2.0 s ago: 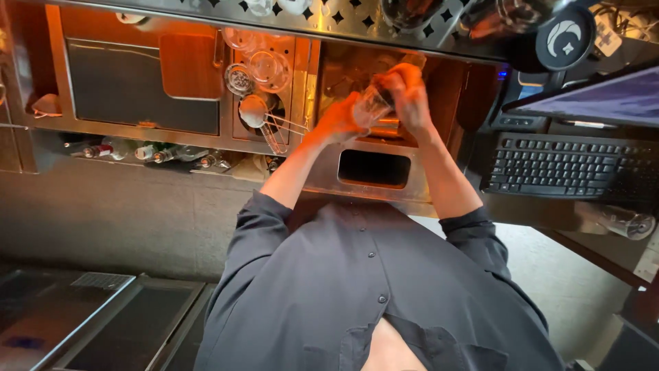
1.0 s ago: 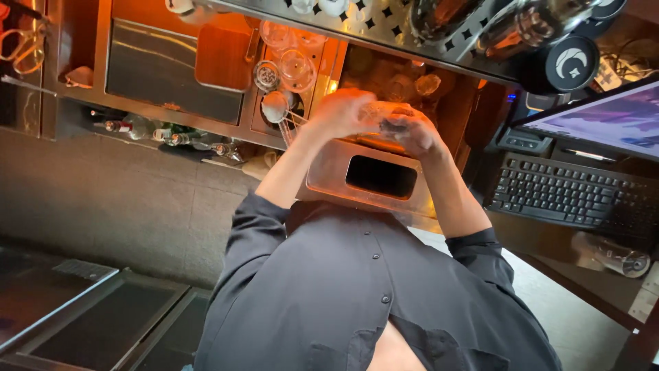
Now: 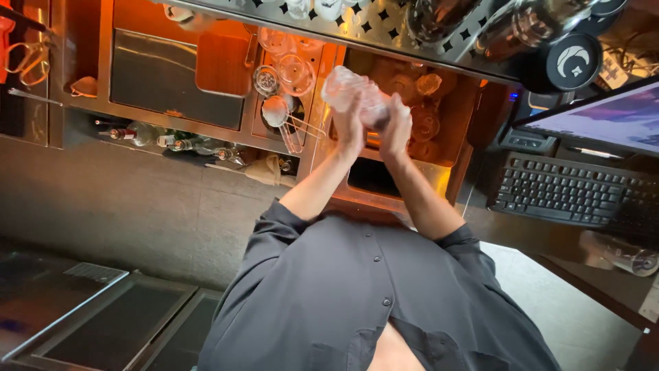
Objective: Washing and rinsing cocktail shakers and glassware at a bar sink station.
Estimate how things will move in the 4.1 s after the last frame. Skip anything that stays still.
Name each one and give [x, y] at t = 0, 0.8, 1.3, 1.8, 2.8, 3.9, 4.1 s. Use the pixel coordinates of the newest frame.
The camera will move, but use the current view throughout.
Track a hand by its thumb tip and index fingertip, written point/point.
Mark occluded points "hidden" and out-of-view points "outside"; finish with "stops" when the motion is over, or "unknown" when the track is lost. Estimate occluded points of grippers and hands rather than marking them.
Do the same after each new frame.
dark scouring pad: [381, 122] hidden hidden [381, 133] hidden [375, 107] hidden
tall cut-pattern glass: [355, 97] [370, 130] [358, 95] [359, 103] [379, 115] [317, 97] [322, 102]
left hand: [360, 92]/[349, 76] [367, 134]/[385, 95] [352, 73]/[355, 66] [367, 100]/[362, 67] [394, 118]/[386, 85] [302, 83]/[317, 60] [322, 93]/[315, 67]
right hand: [395, 95]/[379, 98] [405, 145]/[370, 112] [363, 129]/[358, 115] [383, 114]/[367, 94] [372, 107]/[368, 97] [361, 103]/[363, 73] [345, 105]/[356, 89]

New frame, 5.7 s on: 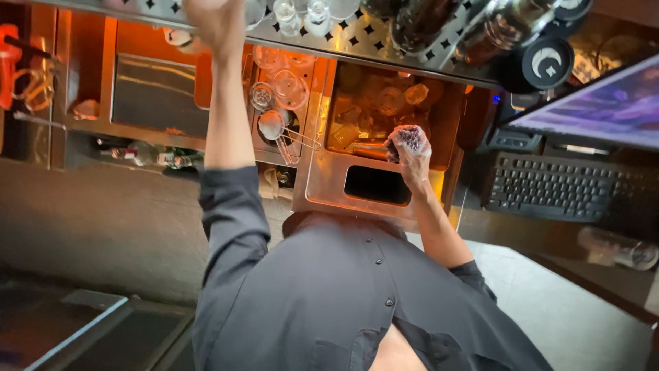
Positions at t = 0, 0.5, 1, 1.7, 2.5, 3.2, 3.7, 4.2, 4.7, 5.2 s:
dark scouring pad: [404, 142] hidden hidden hidden [376, 162] [375, 135] [369, 133] [362, 132] [360, 141] [409, 146]
tall cut-pattern glass: hidden [340, 115] [366, 118] [364, 115] [364, 144] [351, 118] [340, 114] [347, 113] [340, 122] outside
right hand: [396, 131]/[397, 133] [351, 139]/[378, 106] [354, 169]/[355, 118] [356, 151]/[351, 120] [375, 160]/[355, 128] [380, 114]/[362, 100] [347, 142]/[355, 119] [362, 119]/[355, 103] [361, 130]/[352, 112] [410, 129]/[404, 139]

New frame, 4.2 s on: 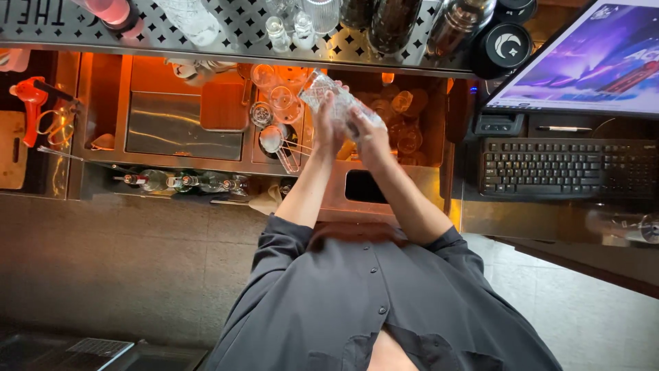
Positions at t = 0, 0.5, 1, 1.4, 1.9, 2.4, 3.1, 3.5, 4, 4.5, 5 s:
dark scouring pad: [352, 128] [351, 135] [395, 139] [391, 141] [383, 142] [383, 128] hidden hidden hidden hidden [378, 130]
tall cut-pattern glass: [336, 103] [330, 110] [220, 2] outside [246, 5] stops
tall cut-pattern glass: [282, 9] [282, 9] [282, 9] [282, 9] hidden hidden [346, 95] [359, 101] [339, 84] [356, 101] [355, 94]
left hand: [328, 98]/[339, 93] [331, 102]/[324, 90] [245, 5]/outside outside unknown
right hand: [350, 116]/[344, 105] [350, 124]/[341, 111] [394, 123]/[390, 133] [390, 127]/[387, 134] [380, 130]/[379, 135] [388, 113]/[386, 112] [351, 134]/[346, 98] [389, 103]/[360, 94] [361, 122]/[370, 100] [349, 154]/[346, 110] [388, 114]/[363, 102]

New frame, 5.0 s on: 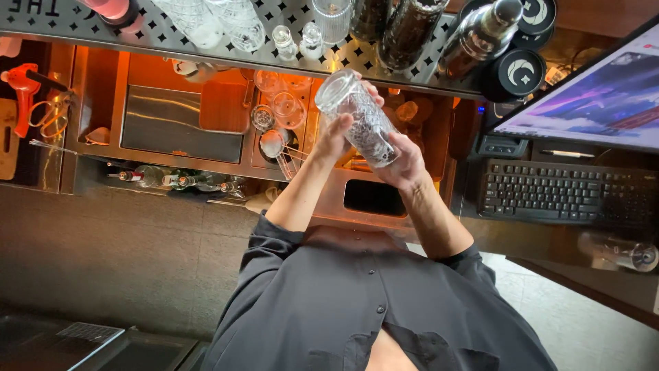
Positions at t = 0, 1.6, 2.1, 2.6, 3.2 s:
dark scouring pad: [379, 150] [394, 166] [391, 165] [392, 168] hidden
tall cut-pattern glass: [357, 118] hidden [288, 14] stops
short ribbed glass: [333, 20] [333, 20] [343, 17] [341, 84] [340, 156]
right hand: [391, 136]/[365, 120] [396, 149]/[392, 160] [392, 149]/[389, 159] [400, 149]/[393, 156] [343, 178]/[342, 157]

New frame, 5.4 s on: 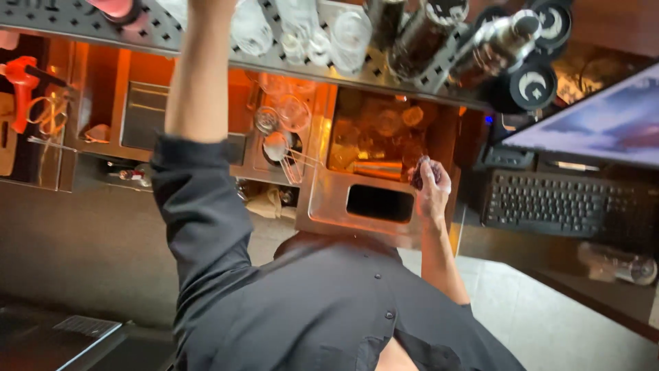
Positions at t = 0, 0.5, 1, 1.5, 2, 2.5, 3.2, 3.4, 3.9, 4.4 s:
dark scouring pad: [420, 174] [412, 173] [404, 172] hidden hidden hidden hidden hidden hidden hidden
steel shaker tin: hidden hidden hidden [338, 148] [360, 155] [348, 138] [359, 153] [348, 147] [351, 172] [306, 155]
right hand: [427, 163]/[421, 167] [419, 162]/[413, 164] [410, 165]/[411, 156] [334, 193]/[349, 147] [344, 160]/[334, 143] [346, 168]/[344, 138] [383, 150]/[368, 138] [348, 174]/[352, 160] [367, 167]/[362, 154] [320, 192]/[317, 160]

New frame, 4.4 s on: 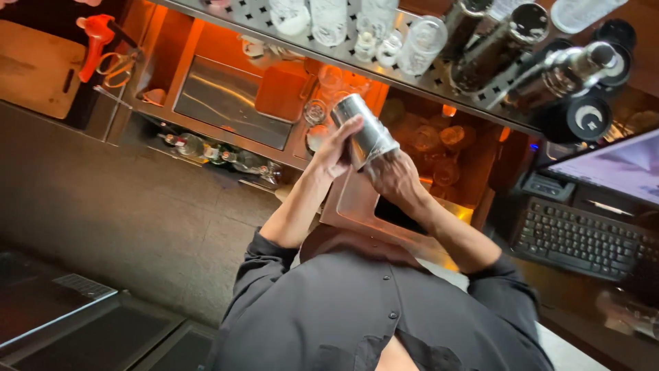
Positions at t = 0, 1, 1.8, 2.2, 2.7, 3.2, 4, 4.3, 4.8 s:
dark scouring pad: hidden [380, 179] outside outside outside [420, 102] [452, 182] [470, 197] [459, 183]
tall cut-pattern glass: [289, 14] [289, 14] outside outside outside outside stops
tall cut-pattern glass: [328, 21] [328, 21] outside outside outside [349, 13] stops
tall cut-pattern glass: [377, 18] [377, 18] [377, 9] [373, 8] [372, 2] [384, 3] [384, 3] hidden hidden
steel shaker tin: [364, 130] outside outside stops
clear smooth drinking glass: outside outside outside outside outside outside [344, 110] [403, 150] [406, 154]
left hand: [356, 117]/[369, 116] outside [346, 31]/outside [353, 27]/outside [355, 15]/outside outside [354, 133]/[345, 111] [411, 159]/[402, 143] [399, 140]/[410, 162]
right hand: [359, 174]/[363, 143] [371, 179]/[376, 171] outside outside outside [411, 86]/[426, 64] [450, 168]/[455, 162] [471, 185]/[475, 178] [474, 172]/[478, 168]

